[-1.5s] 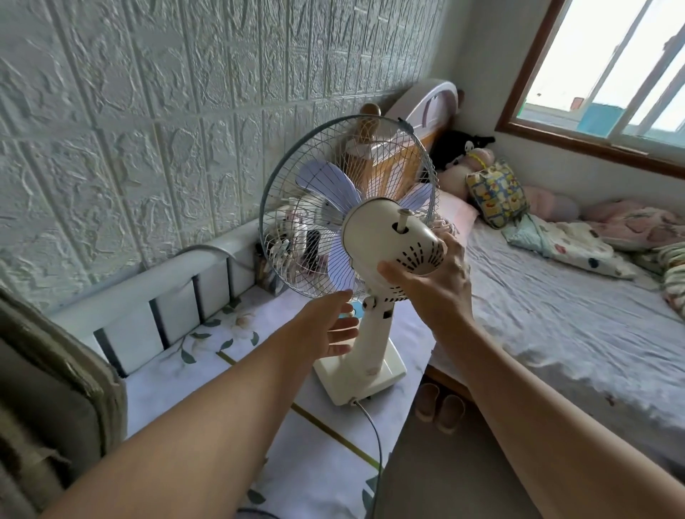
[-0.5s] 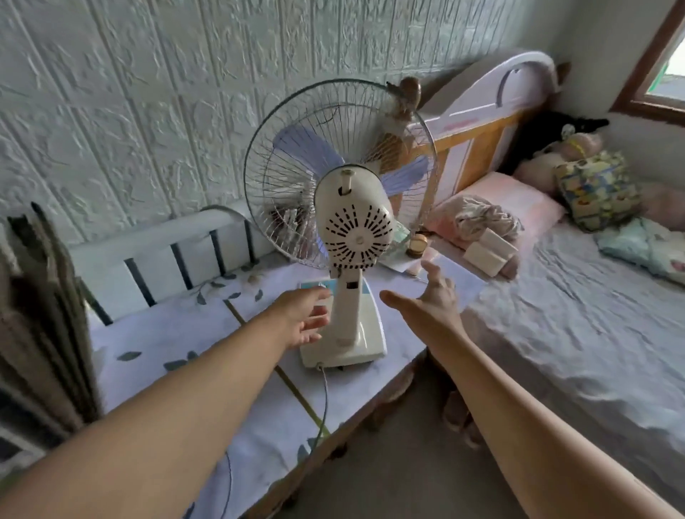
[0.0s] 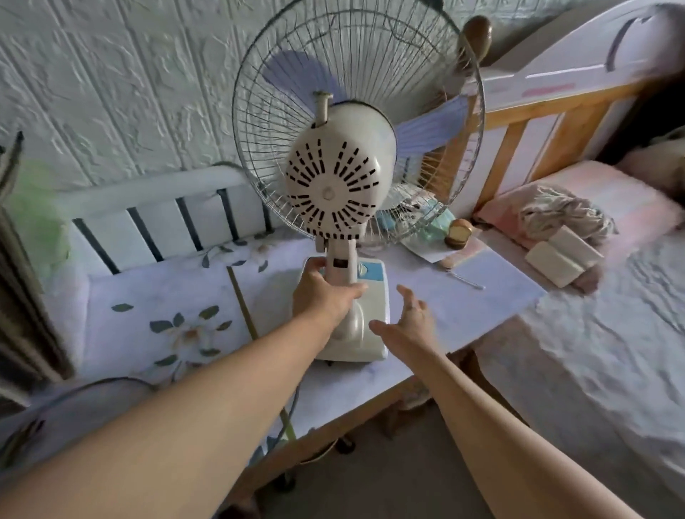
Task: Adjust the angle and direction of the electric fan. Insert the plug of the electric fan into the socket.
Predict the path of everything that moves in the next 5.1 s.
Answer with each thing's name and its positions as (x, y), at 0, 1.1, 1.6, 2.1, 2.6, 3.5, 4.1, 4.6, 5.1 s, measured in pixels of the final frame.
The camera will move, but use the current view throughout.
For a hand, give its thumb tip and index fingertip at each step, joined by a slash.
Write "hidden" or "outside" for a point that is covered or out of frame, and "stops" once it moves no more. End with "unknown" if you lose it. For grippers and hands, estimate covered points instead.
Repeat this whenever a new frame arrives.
white table fan with blue blades: (348, 187) (375, 192) (384, 197) (379, 187) (374, 188) (351, 176) (349, 190) (357, 187) (355, 177)
grey fan power cord with plug: (112, 380) (112, 380) (112, 380) (112, 380) (112, 380) (112, 380) (112, 380) (112, 380) (127, 388)
left hand: (366, 281)/(334, 264) (314, 295)/(320, 264) (315, 290)/(289, 284) (304, 265)/(294, 249) (282, 293)/(256, 279) (308, 304)/(279, 291) (281, 302)/(259, 292) (260, 296)/(241, 275) (192, 302)/(209, 307)
right hand: (370, 323)/(395, 285) (314, 344)/(380, 332) (376, 316)/(401, 303) (352, 325)/(388, 326) (375, 324)/(401, 319) (381, 284)/(388, 268) (364, 300)/(379, 282) (308, 323)/(333, 295) (255, 330)/(276, 300)

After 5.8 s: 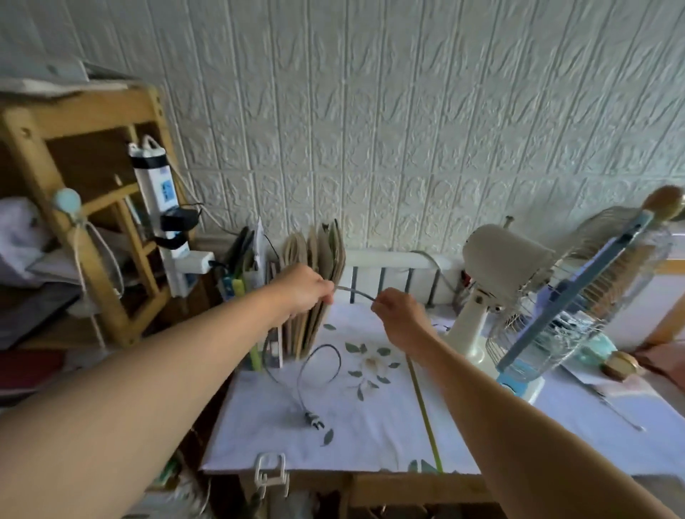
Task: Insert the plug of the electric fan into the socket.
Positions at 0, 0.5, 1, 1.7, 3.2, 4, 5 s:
grey fan power cord with plug: (353, 290) (318, 241) (243, 201) (188, 205) (273, 182) (275, 238) (281, 423)
left hand: (330, 280)/(331, 303) (261, 224)/(255, 254) (166, 187)/(154, 218) (128, 186)/(116, 222) (210, 206)/(217, 200) (219, 250)/(225, 252) (226, 265)/(233, 238)
right hand: (376, 300)/(372, 308) (365, 246)/(360, 266) (284, 190)/(277, 226) (190, 184)/(177, 230) (305, 191)/(302, 190) (304, 233)/(303, 240) (309, 261)/(316, 237)

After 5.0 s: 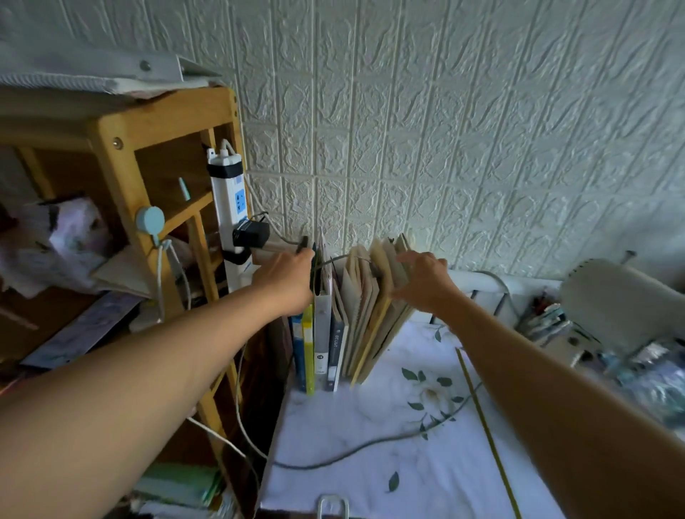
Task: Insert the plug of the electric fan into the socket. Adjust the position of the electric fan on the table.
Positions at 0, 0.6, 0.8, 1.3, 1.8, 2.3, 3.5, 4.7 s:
left hand: (301, 290)/(308, 257) (387, 403)/(377, 345) (455, 443)/(435, 375) outside outside outside (625, 517)/(584, 446) (552, 418)/(506, 387)
right hand: (394, 291)/(399, 261) (469, 425)/(498, 352) (544, 472)/(565, 392) outside outside outside outside (586, 474)/(597, 436)

